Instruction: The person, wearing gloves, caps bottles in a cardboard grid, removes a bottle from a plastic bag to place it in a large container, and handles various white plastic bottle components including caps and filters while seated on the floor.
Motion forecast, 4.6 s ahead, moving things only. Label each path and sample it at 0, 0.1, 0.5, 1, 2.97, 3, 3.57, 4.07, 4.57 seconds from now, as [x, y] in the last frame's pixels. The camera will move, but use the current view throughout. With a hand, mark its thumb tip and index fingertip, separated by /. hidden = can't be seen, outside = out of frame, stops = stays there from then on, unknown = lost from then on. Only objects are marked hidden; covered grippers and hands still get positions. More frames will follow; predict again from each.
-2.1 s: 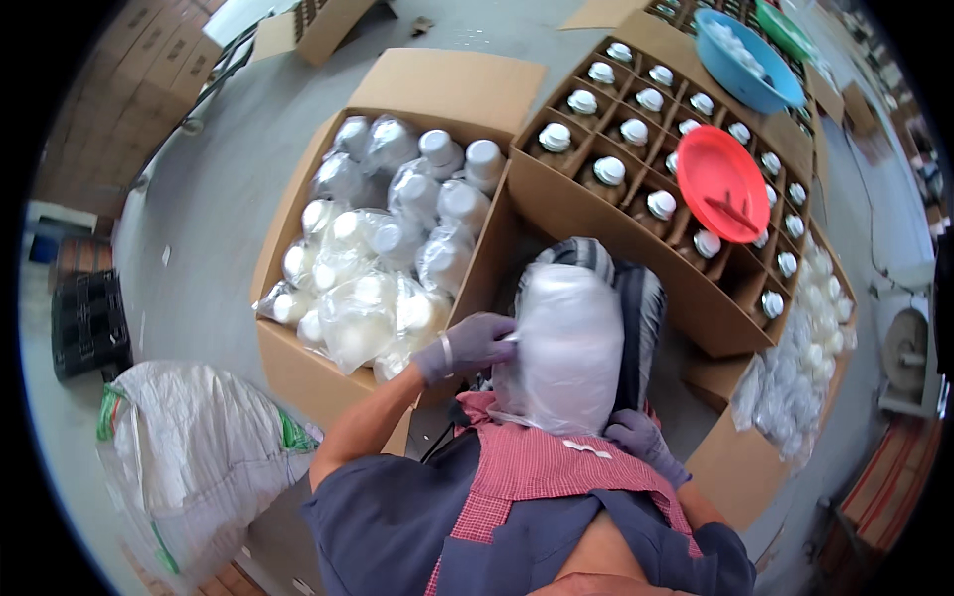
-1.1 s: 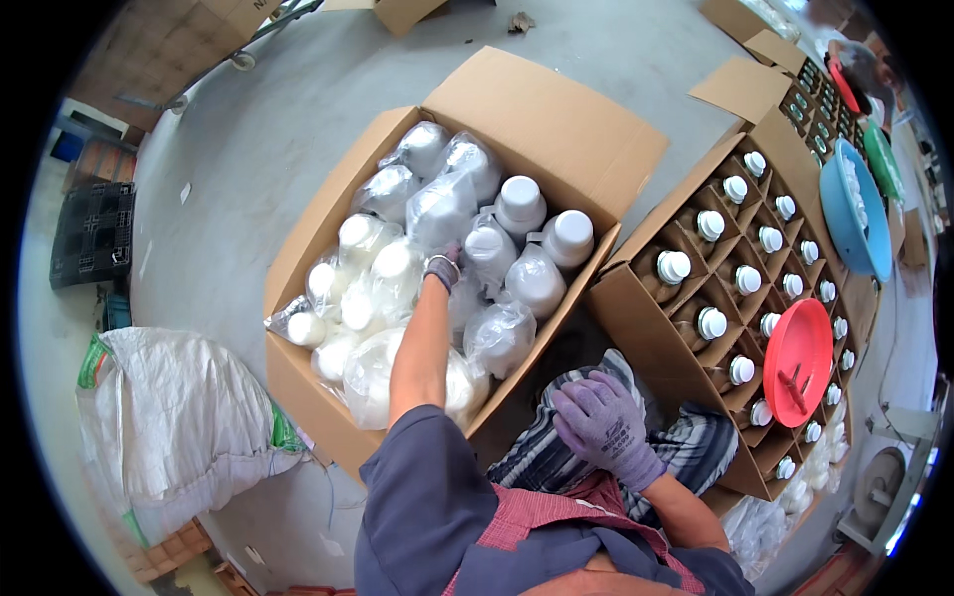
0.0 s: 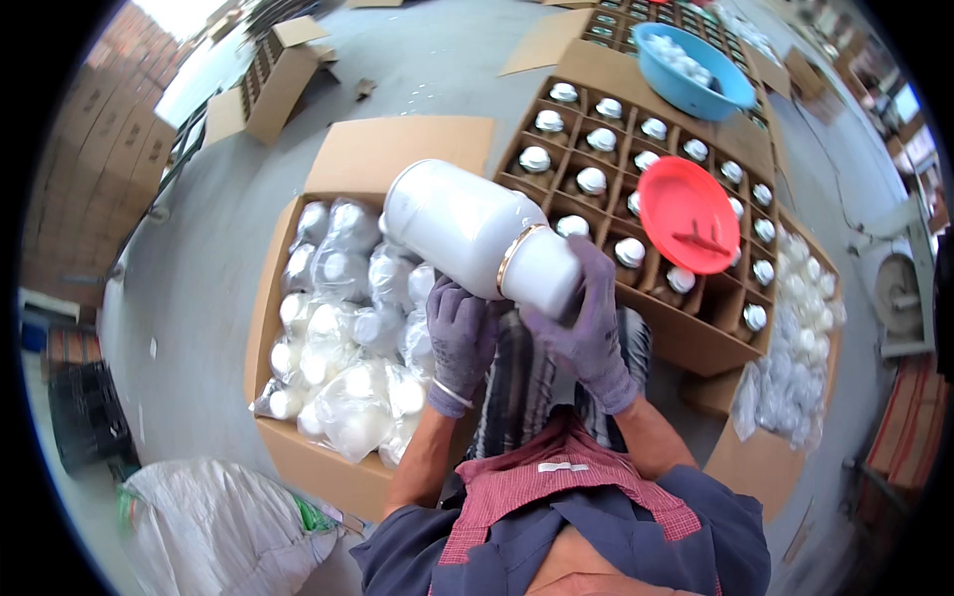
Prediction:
white thermos shell with handle: [459, 223] [512, 233] [594, 370] [603, 424] [581, 414] stops
white thermos cup lid: [543, 273] [565, 299] [705, 229] [683, 237] stops
round thermos base with black plug: hidden hidden hidden [631, 384] [632, 290] [627, 292] [611, 245] [619, 252] [573, 229]
left hand: [490, 302]/[483, 300] [516, 318]/[508, 314] [543, 422]/[553, 406] [583, 397]/[590, 354] [504, 413]/[509, 419] [494, 379]/[505, 382] [603, 274]/[596, 237] [610, 266]/[602, 236] [553, 213]/[539, 195]
right hand: [523, 319]/[567, 245] [576, 341]/[582, 312] [705, 255]/[732, 212] [636, 431]/[632, 394] [683, 268]/[657, 253] [671, 270]/[649, 253] [643, 250]/[616, 241] [632, 286]/[651, 248] [723, 305]/[731, 298]

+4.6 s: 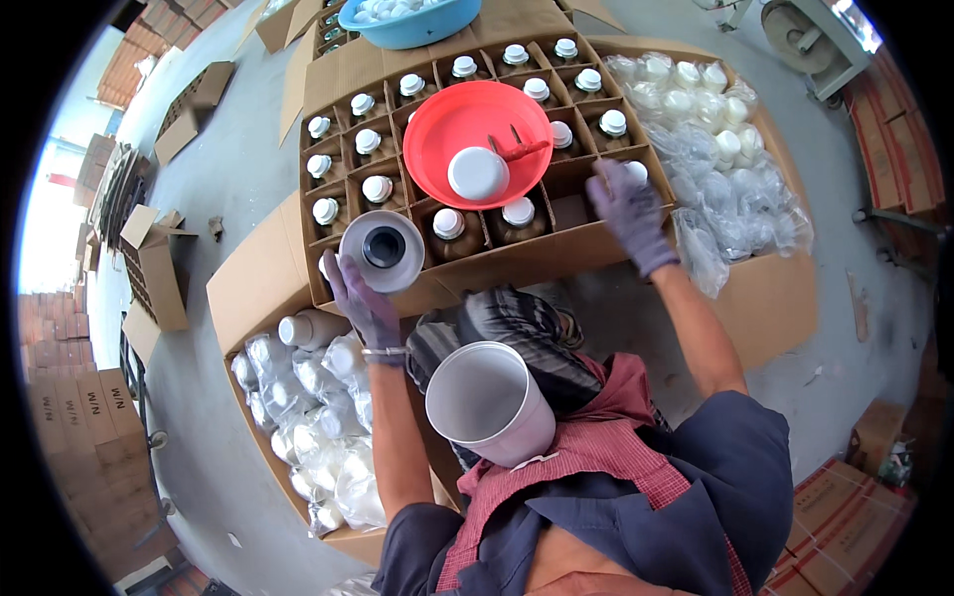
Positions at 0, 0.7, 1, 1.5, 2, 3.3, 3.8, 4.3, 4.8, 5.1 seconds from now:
white thermos shell with handle: [490, 404] [490, 404] [490, 404] [484, 425] [448, 439] [497, 406] [497, 406] [497, 406] [511, 421] [517, 415]
round thermos base with black plug: [382, 250] [368, 282] [368, 282] [368, 282] [368, 282] [365, 272] [388, 299] [436, 313] [486, 404] [500, 389]
silver glass thermos liner: [632, 177] [480, 208] [472, 295] [404, 413] [459, 423] [485, 394] [485, 394] [485, 394] hidden hidden
left hand: [343, 262]/[333, 250] [468, 272]/[374, 205] [495, 355]/[403, 278] [392, 418]/[375, 380] [438, 422]/[433, 394] [352, 327]/[365, 301] [333, 322]/[387, 274] [473, 374]/[451, 326] [498, 440]/[502, 383] [472, 402]/[462, 362]
right hand: [579, 193]/[585, 180] [601, 205]/[580, 153] [507, 279]/[498, 235] [568, 413]/[546, 373] [484, 483]/[410, 412] [385, 287]/[348, 268] [412, 311]/[382, 274] [444, 306]/[419, 318] [466, 370]/[450, 358] [486, 369]/[464, 359]

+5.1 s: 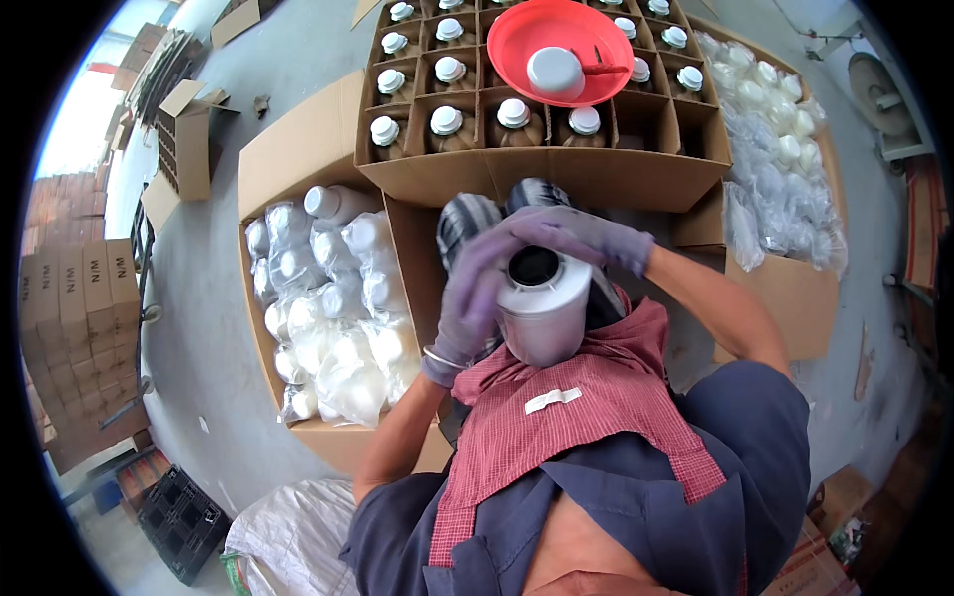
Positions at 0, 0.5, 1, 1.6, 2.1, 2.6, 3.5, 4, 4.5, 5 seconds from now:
white thermos shell with handle: [543, 313] [582, 322] [590, 313] [583, 271] [530, 228] [400, 149] [370, 209] [452, 252] [462, 261] [473, 272]
white thermos cup lid: [555, 73] [555, 73] [555, 73] [555, 73] [555, 73] [515, 68] [501, 210] hidden hidden hidden
round thermos base with black plug: [537, 273] [647, 301] [652, 301] [644, 244] hidden hidden hidden [449, 207] [487, 229] [515, 251]
red two-pronged wrench: [604, 67] [604, 67] [604, 67] [604, 67] [604, 67] [604, 67] [604, 67] [582, 69] [556, 246] [568, 280]
left hand: [502, 282]/[502, 238] [538, 301]/[550, 294] [557, 314]/[574, 287] [539, 244]/[551, 234] [453, 228]/[464, 205] [417, 195]/[414, 166] [446, 216]/[439, 198] [397, 253]/[408, 244] [437, 242]/[441, 225] [445, 252]/[455, 235]
right hand: [528, 247]/[504, 238] [635, 298]/[628, 249] [630, 248]/[596, 239] [632, 207]/[609, 190] [570, 173]/[542, 139] [537, 115]/[518, 68] [506, 194]/[486, 171] [598, 73]/[592, 57] [548, 217]/[528, 216] [561, 246]/[546, 245]

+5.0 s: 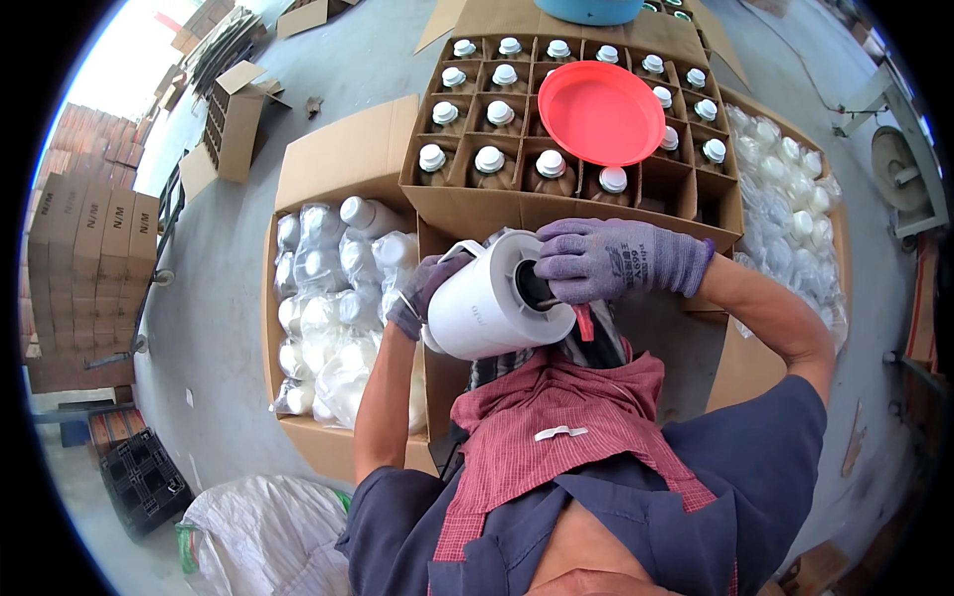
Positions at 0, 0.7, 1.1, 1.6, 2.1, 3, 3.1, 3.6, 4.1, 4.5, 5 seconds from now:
white thermos shell with handle: [489, 302] [478, 256] [487, 264] [519, 322] [550, 341] stops
white thermos cup lid: hidden hidden hidden [464, 245] [543, 266] stops
round thermos base with black plug: [534, 286] [529, 249] [546, 265] hidden hidden hidden hidden hidden hidden hidden hidden
red two-pronged wrench: [578, 314] [607, 242] [569, 277] [653, 161] [591, 136] [609, 144] [609, 143] [602, 132] stops
clear plastic bag: [286, 273] [286, 273] [286, 273] [286, 273] [286, 273] [286, 273] [289, 262] [282, 186] [466, 133] [490, 183] [554, 307]
left hand: [468, 278]/[479, 264] [402, 228]/[417, 217] [418, 224]/[430, 216] [517, 306]/[542, 288] [322, 267]/[318, 262] [318, 275]/[296, 277] [308, 276]/[288, 282] [306, 184]/[316, 178] [417, 201]/[411, 160] [434, 203]/[454, 184] [468, 392]/[486, 390]
right hand: [576, 286]/[563, 283] [588, 250]/[583, 250] [572, 286]/[567, 267] [643, 182]/[647, 178] [621, 138]/[616, 121] [616, 163]/[609, 147] [612, 157]/[605, 141] [477, 168]/[466, 146] [527, 68]/[515, 78] [562, 181]/[561, 163] [601, 402]/[602, 391]

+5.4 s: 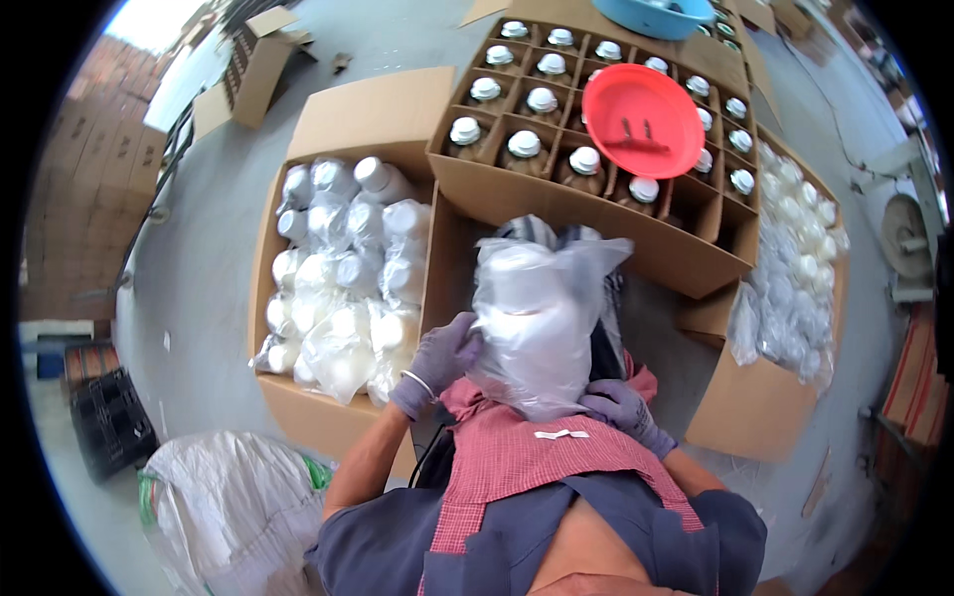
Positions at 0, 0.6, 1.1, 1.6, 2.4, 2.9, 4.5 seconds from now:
white thermos shell with handle: [534, 340] [379, 180] [428, 176] [410, 184] stops
white thermos cup lid: [525, 273] [317, 213] [408, 159] [377, 157] hidden hidden hidden
clear plastic bag: [543, 316] [354, 199] [418, 166] [408, 177] stops
white thermos shell with handle: [297, 228] [297, 228] [297, 228] [301, 232] [292, 240] [291, 158] [548, 324]
white thermos cup lid: [289, 223] [289, 223] [289, 223] [291, 229] [626, 98] [683, 134] [683, 134]
left hand: [483, 339]/[480, 315] [385, 226]/[389, 222] [427, 195]/[424, 200] [305, 225]/[275, 236] [307, 225]/[298, 227] [246, 236]/[242, 224] [485, 264]/[515, 255]
right hand: [589, 412]/[584, 400] [454, 212]/[447, 200] [449, 238]/[437, 223] [428, 241]/[414, 227] [627, 129]/[633, 101] [566, 137]/[589, 100] [595, 306]/[588, 276]

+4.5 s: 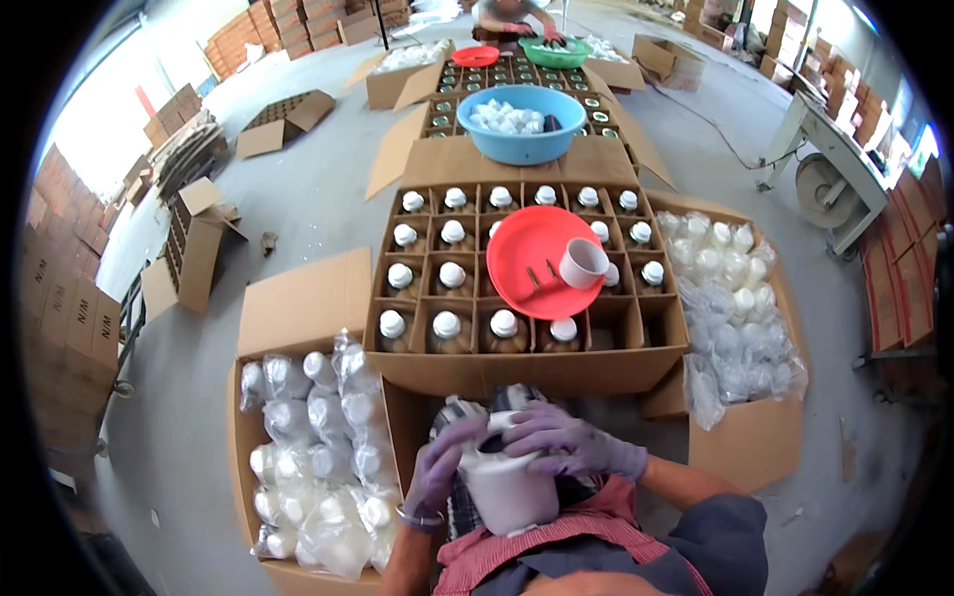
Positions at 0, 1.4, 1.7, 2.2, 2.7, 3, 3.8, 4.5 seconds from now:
white thermos shell with handle: [510, 484] [504, 474] [504, 474] [504, 474] [504, 474] [504, 474] [456, 478] [448, 463]
round thermos base with black plug: [499, 440] [504, 320] [420, 305] [428, 305] stops
silver glass thermos liner: [651, 274] [651, 274] [648, 272] [657, 268] [551, 293] [452, 348] [476, 448] [485, 411]
left hand: [438, 454]/[462, 436] [517, 366]/[512, 328] [439, 335]/[433, 309] [497, 352]/[495, 325] [498, 314]/[479, 255] [440, 375]/[410, 296] [454, 495]/[439, 455] [444, 483]/[442, 454]
right hand: [544, 459]/[529, 437] [513, 330]/[502, 310] [633, 271]/[637, 261] [666, 273]/[679, 251] [641, 318]/[645, 299] [540, 396]/[542, 366] [487, 510]/[455, 427] [476, 475]/[477, 371]

